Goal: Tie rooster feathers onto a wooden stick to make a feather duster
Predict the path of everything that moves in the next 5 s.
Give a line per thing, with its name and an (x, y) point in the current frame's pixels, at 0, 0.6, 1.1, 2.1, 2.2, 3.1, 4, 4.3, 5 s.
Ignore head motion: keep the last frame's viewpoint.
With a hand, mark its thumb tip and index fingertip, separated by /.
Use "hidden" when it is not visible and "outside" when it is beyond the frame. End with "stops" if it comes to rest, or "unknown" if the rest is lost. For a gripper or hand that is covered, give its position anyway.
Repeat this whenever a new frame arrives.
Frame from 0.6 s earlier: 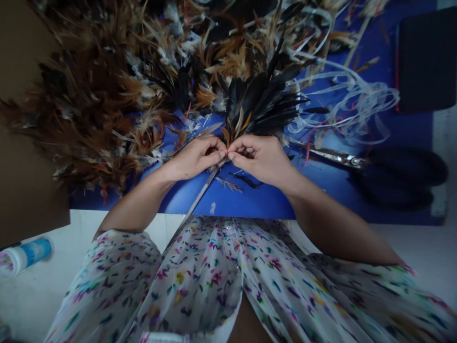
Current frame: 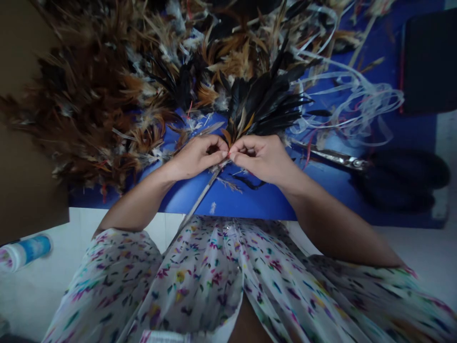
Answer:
left hand: (229, 154)/(225, 156) (225, 156)/(226, 156) (225, 155)/(226, 156) (222, 157)/(224, 157) (222, 157)/(223, 158) (216, 162)/(219, 163) (213, 158)/(216, 157) (216, 153)/(216, 158) (225, 166)/(220, 153)
right hand: (232, 157)/(230, 161) (231, 153)/(230, 157) (229, 153)/(228, 157) (231, 155)/(230, 159) (231, 156)/(230, 159) (240, 164)/(234, 167) (241, 164)/(236, 167) (236, 165)/(234, 163) (236, 156)/(238, 166)

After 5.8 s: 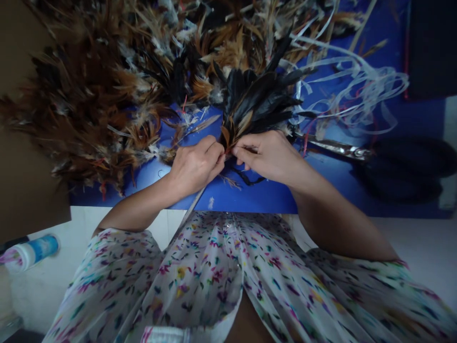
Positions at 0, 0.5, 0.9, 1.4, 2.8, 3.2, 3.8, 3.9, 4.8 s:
wooden stick with black and brown feathers: (229, 143) (227, 144) (227, 145) (227, 147) (228, 151) (226, 151) (225, 140) (223, 136) (189, 64)
thin red string: (228, 154) (226, 156) (227, 156) (226, 159) (226, 163) (228, 163) (232, 152) (233, 144) (250, 108)
left hand: (223, 155)/(218, 157) (218, 157)/(217, 159) (221, 159)/(219, 158) (216, 160)/(216, 160) (216, 165)/(213, 162) (214, 152)/(214, 148) (228, 160)/(213, 155) unknown
right hand: (235, 150)/(235, 161) (234, 153)/(236, 164) (234, 152)/(235, 162) (236, 154)/(235, 163) (242, 162)/(240, 171) (240, 162)/(237, 167) (240, 160)/(236, 162) (241, 157)/(237, 161) (323, 147)/(310, 132)

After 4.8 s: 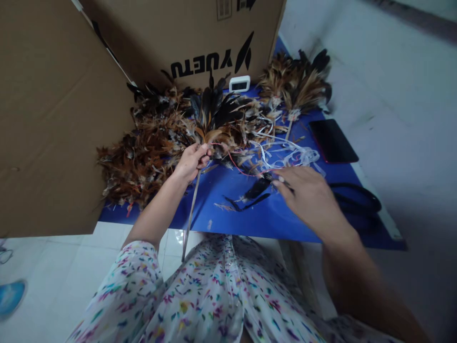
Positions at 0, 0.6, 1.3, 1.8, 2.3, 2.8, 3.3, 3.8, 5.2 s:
wooden stick with black and brown feathers: (206, 141) (207, 123) (205, 121) (199, 111) (201, 113) (205, 116) (207, 118) (208, 119) (212, 124)
large black-handled scissors: (343, 197) (320, 194) (317, 203) (242, 177) (239, 171) (240, 173) stops
thin red string: (236, 160) (233, 144) (229, 122) (224, 122) (226, 121) (229, 118) (232, 121) hidden hidden
left hand: (212, 144)/(208, 150) (207, 121)/(214, 128) (202, 109)/(213, 121) (202, 109)/(206, 119) (207, 110)/(209, 124) (212, 114)/(212, 129) (214, 114)/(215, 128) (215, 117)/(214, 131) (220, 122)/(218, 135)
right hand: (277, 182)/(272, 175) (351, 210)/(339, 193) (301, 217)/(304, 192) (234, 190)/(234, 171) (226, 179)/(231, 165) (227, 176)/(233, 165) (227, 176)/(235, 167) (228, 179)/(234, 167) (231, 174)/(235, 164)

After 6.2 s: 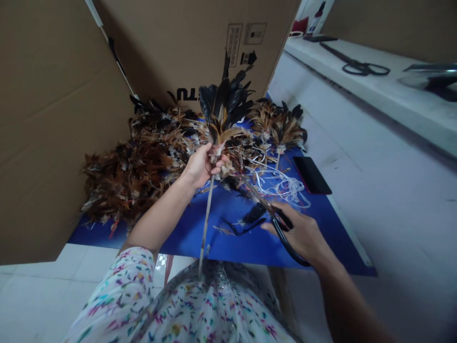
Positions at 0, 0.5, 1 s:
large black-handled scissors: (273, 213) (297, 224) (296, 225)
left hand: (213, 142)/(224, 150) (218, 152)/(221, 151) (215, 156)/(216, 154)
right hand: (263, 224)/(269, 207) (304, 234)/(294, 218) (296, 231)/(288, 222)

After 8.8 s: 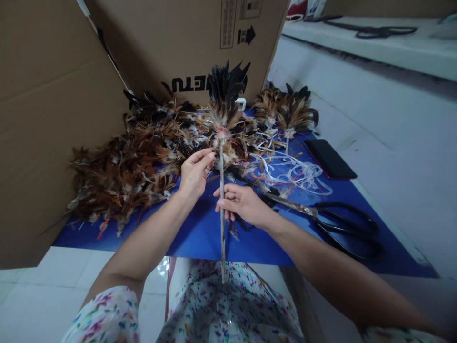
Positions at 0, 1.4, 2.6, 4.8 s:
wooden stick with black and brown feathers: (221, 138) (221, 141) (215, 144) (225, 185)
left hand: (216, 154)/(209, 152) (220, 158)/(215, 157) (220, 158)/(221, 160) (222, 163)/(223, 165)
right hand: (216, 202)/(216, 196) (216, 204)/(215, 197) (250, 177)/(249, 170) (175, 172)/(182, 168)

